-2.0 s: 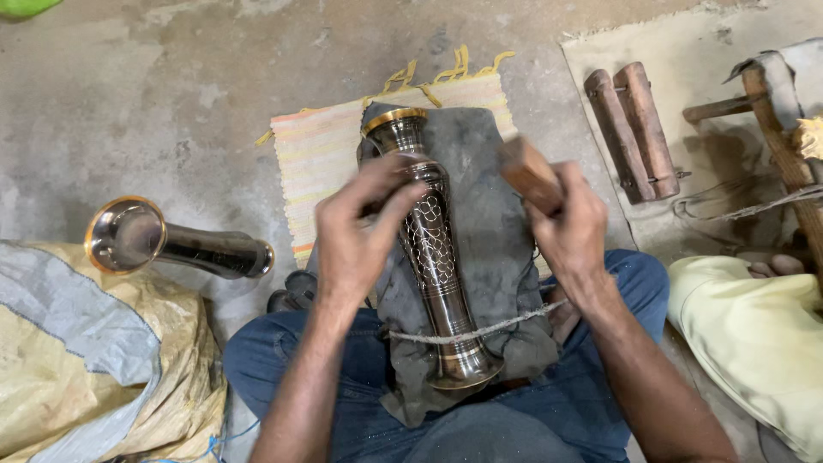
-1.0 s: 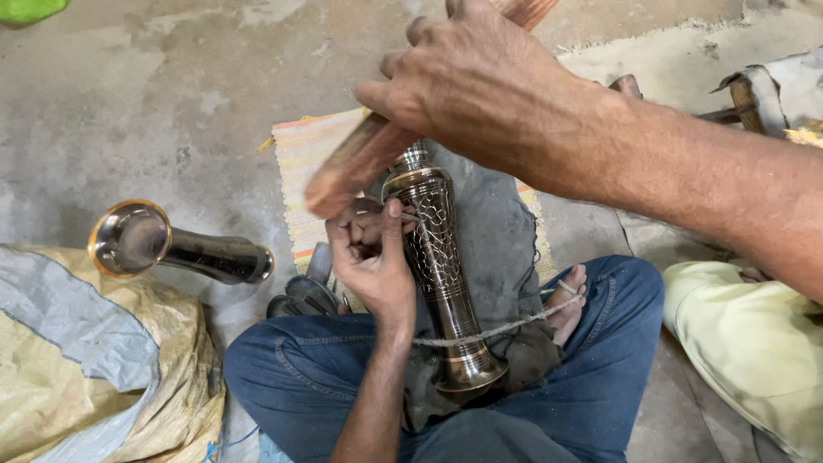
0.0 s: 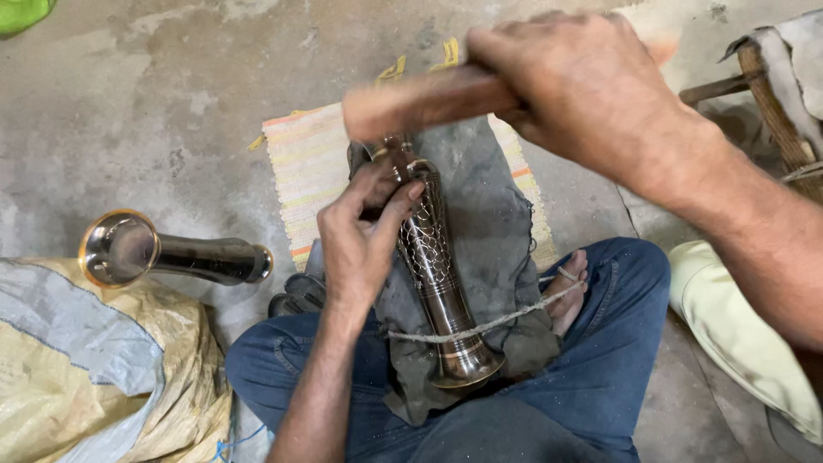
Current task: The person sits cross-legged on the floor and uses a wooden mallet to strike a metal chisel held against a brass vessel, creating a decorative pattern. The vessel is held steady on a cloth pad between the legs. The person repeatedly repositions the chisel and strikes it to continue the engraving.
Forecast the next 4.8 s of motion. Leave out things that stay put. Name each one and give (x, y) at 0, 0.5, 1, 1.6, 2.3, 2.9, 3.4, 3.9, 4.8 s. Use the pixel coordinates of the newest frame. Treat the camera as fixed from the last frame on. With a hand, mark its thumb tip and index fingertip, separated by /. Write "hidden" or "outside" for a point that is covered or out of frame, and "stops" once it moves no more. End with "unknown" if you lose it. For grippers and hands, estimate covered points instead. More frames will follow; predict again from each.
wooden mallet stick: (502, 85) (525, 168) (579, 206) (566, 246) (459, 107) (455, 114) (534, 105) (552, 154) (527, 163)
metal chisel: (400, 170) (434, 191) (461, 212) (458, 245) (374, 218) (374, 213) (413, 182) (459, 183) (399, 162)
left hand: (413, 189)/(392, 149) (443, 210)/(445, 170) (451, 231)/(471, 201) (418, 248)/(459, 231) (391, 217)/(369, 218) (394, 211)/(376, 225) (427, 196)/(404, 169) (461, 204)/(459, 167) (414, 179)/(411, 154)
right hand: (504, 98)/(495, 62) (529, 170)/(538, 160) (545, 198)/(558, 200) (539, 194)/(563, 201) (465, 99)/(451, 77) (432, 115)/(412, 95) (513, 108)/(515, 86) (524, 177)/(537, 156) (491, 190)/(523, 144)

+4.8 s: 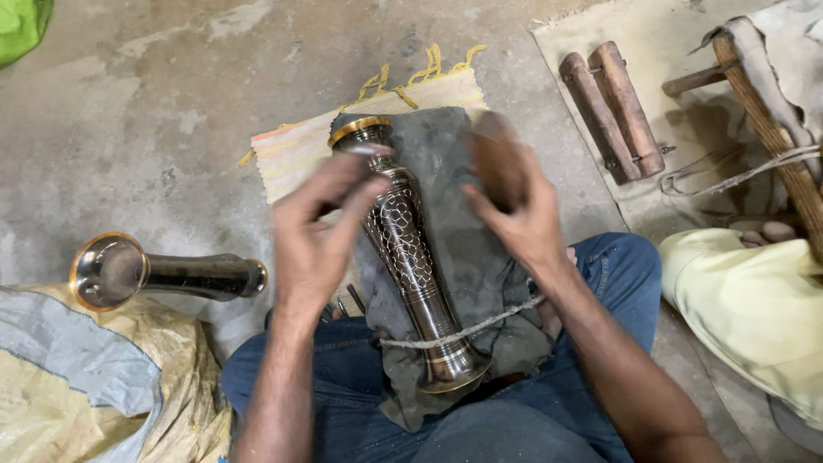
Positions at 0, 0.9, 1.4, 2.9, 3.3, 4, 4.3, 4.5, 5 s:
wooden mallet stick: (499, 165) (488, 170) (502, 218) (403, 108) (469, 137) (501, 195) (504, 181) (561, 169) (501, 158)
metal chisel: (364, 174) (393, 211) (408, 229) (352, 214) (394, 192) (407, 219) (410, 200) (423, 211) (398, 194)
left hand: (380, 190)/(375, 165) (397, 233)/(400, 194) (404, 248)/(416, 217) (369, 217)/(346, 196) (398, 219)/(386, 182) (405, 243)/(413, 206) (408, 226)/(413, 190) (409, 235)/(423, 202) (400, 218)/(393, 180)
right hand: (466, 193)/(494, 146) (495, 190)/(496, 145) (512, 195)/(510, 182) (395, 105)/(376, 93) (469, 159)/(476, 133) (510, 205)/(519, 181) (502, 200)/(507, 155) (518, 182)/(534, 166) (513, 169)/(513, 150)

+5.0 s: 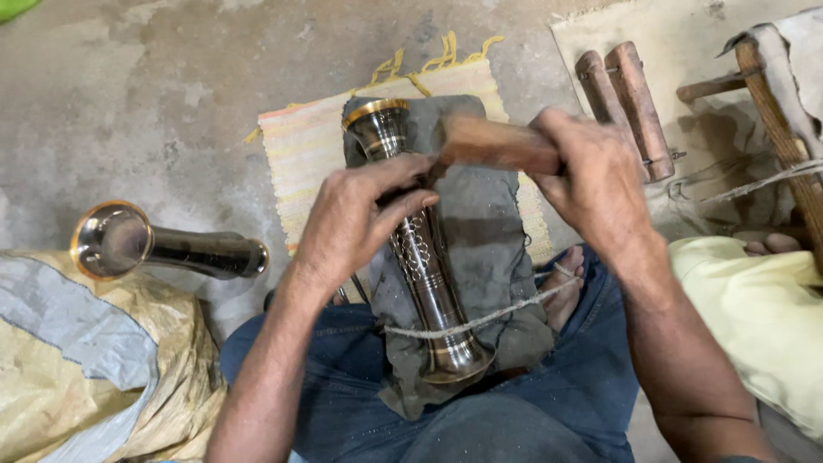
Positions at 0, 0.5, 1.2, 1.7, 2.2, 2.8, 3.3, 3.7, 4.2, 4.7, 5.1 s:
wooden mallet stick: (530, 149) (462, 85) (426, 100) (497, 100) (525, 128) (537, 170) (553, 189) (527, 147) (462, 72) (412, 93) (430, 103)
metal chisel: (428, 177) (380, 185) (377, 195) (400, 176) (444, 167) (447, 165) (463, 188) (434, 173) (380, 173) (374, 198) (383, 202)
left hand: (429, 202)/(424, 163) (394, 191)/(372, 167) (393, 197)/(376, 199) (412, 188)/(393, 163) (449, 192)/(443, 153) (445, 192)/(443, 152) (450, 207)/(467, 179) (441, 191)/(436, 151) (400, 183)/(380, 165) (390, 198)/(373, 204) (395, 197)/(376, 201)
right hand: (540, 161)/(543, 141) (458, 89)/(447, 61) (428, 88)/(409, 74) (483, 101)/(480, 71) (520, 153)/(527, 129) (527, 189)/(540, 159) (541, 183)/(553, 179) (534, 158)/(542, 138) (464, 87)/(452, 51) (412, 94)/(398, 75) (441, 93)/(419, 81)

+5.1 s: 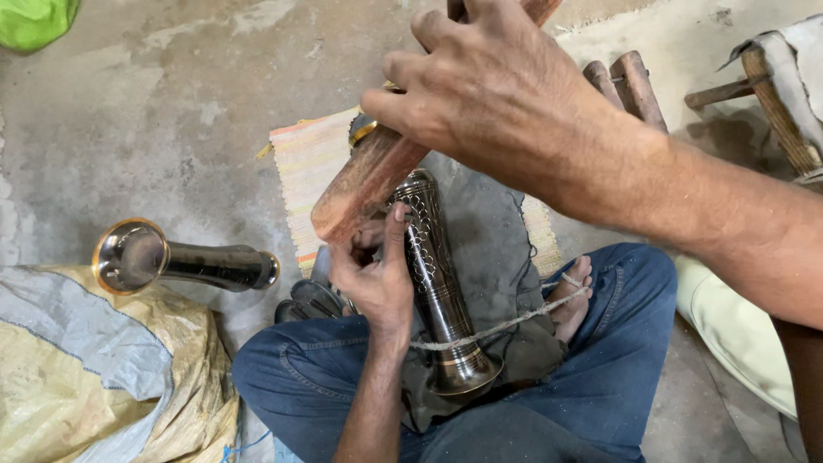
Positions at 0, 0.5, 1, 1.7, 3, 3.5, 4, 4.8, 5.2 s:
wooden mallet stick: (424, 122) (475, 89) (518, 142) (559, 161) (445, 83) (403, 109) (396, 119) (496, 82) (501, 105)
metal chisel: (383, 216) (397, 181) (435, 175) (457, 198) (365, 187) (367, 212) (365, 212) (391, 185) (408, 174)
left hand: (395, 211)/(376, 216) (412, 194)/(389, 168) (444, 197)/(428, 164) (439, 220)/(458, 190) (383, 196)/(366, 178) (379, 211)/(359, 215) (380, 213)/(360, 207) (404, 191)/(382, 170) (420, 185)/(399, 159)
right hand: (435, 112)/(412, 101) (484, 113)/(482, 68) (522, 160)/(529, 129) (525, 178)/(550, 151) (437, 95)/(410, 68) (426, 92)/(388, 78) (388, 109)/(365, 88) (483, 79)/(474, 63) (500, 107)/(491, 80)

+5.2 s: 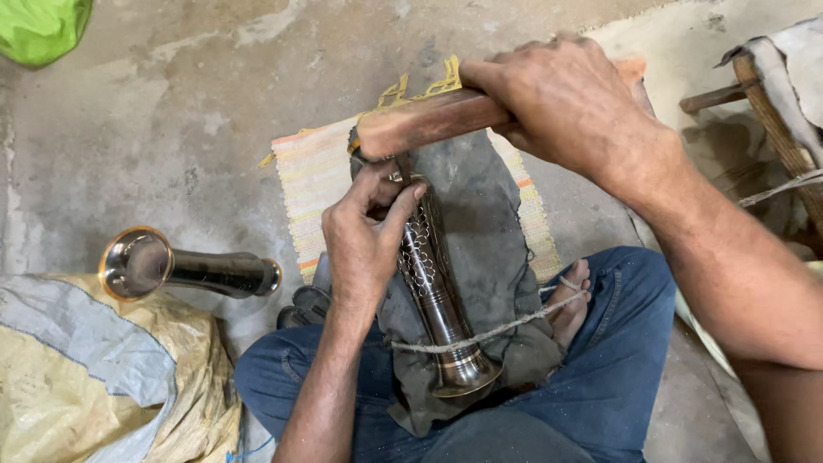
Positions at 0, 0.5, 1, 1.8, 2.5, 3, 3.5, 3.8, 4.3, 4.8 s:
wooden mallet stick: (495, 107) (480, 192) (530, 176) (532, 136) (481, 91) (440, 80) (357, 122) (411, 118) (499, 116) (540, 188)
metal chisel: (405, 175) (397, 170) (447, 187) (432, 168) (389, 160) (378, 178) (360, 214) (365, 206) (407, 163) (443, 194)
left hand: (417, 186)/(396, 161) (411, 186)/(396, 150) (440, 208)/(453, 174) (430, 191)/(428, 154) (398, 177)/(386, 147) (381, 185)/(363, 169) (375, 206)/(357, 220) (378, 195)/(373, 195) (412, 186)/(399, 152) (432, 215)/(441, 184)
right hand: (494, 108)/(484, 82) (492, 221)/(494, 186) (529, 195)/(541, 176) (535, 150)/(550, 131) (488, 101)/(481, 72) (440, 86)/(420, 71) (360, 121)/(326, 100) (398, 123)/(390, 96) (510, 128)/(519, 101) (547, 188)/(559, 174)

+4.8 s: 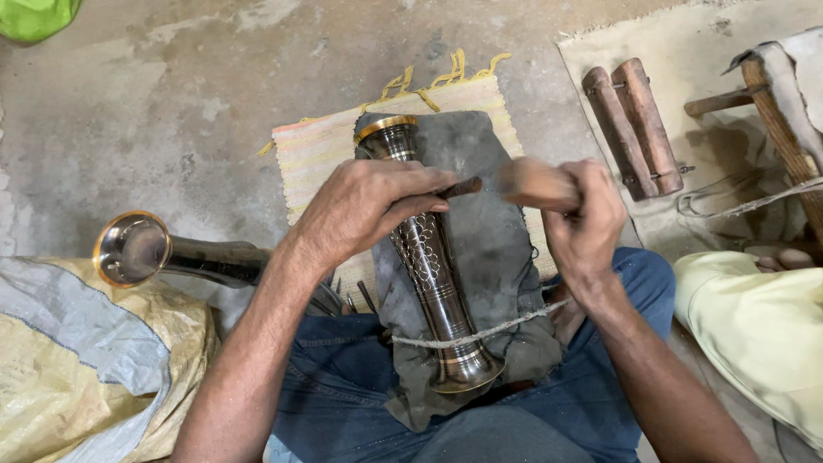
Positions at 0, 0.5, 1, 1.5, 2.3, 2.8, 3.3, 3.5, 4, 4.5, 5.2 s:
wooden mallet stick: (547, 188) (553, 178) (559, 179) (563, 146) (452, 87) (363, 96) (286, 118) (310, 113) (364, 73) (435, 78) (437, 80)
metal chisel: (450, 192) (431, 171) (437, 182) (434, 180) (373, 167) (351, 189) (337, 199) (336, 199) (348, 168) (364, 168) (366, 176)
left hand: (439, 212)/(448, 181) (425, 197)/(430, 161) (432, 204)/(444, 171) (427, 203)/(431, 169) (384, 182)/(373, 154) (358, 188)/(346, 179) (345, 195)/(333, 195) (345, 194)/(334, 194) (365, 184)/(353, 161) (372, 188)/(369, 158) (369, 187)/(355, 158)
right hand: (553, 187)/(566, 173) (538, 178)/(559, 153) (544, 183)/(559, 170) (538, 159)/(569, 150) (459, 109)/(453, 66) (381, 75)/(371, 70) (324, 69)/(294, 71) (350, 73)/(317, 72) (382, 77)/(369, 57) (443, 90)/(436, 52) (424, 81)/(416, 60)

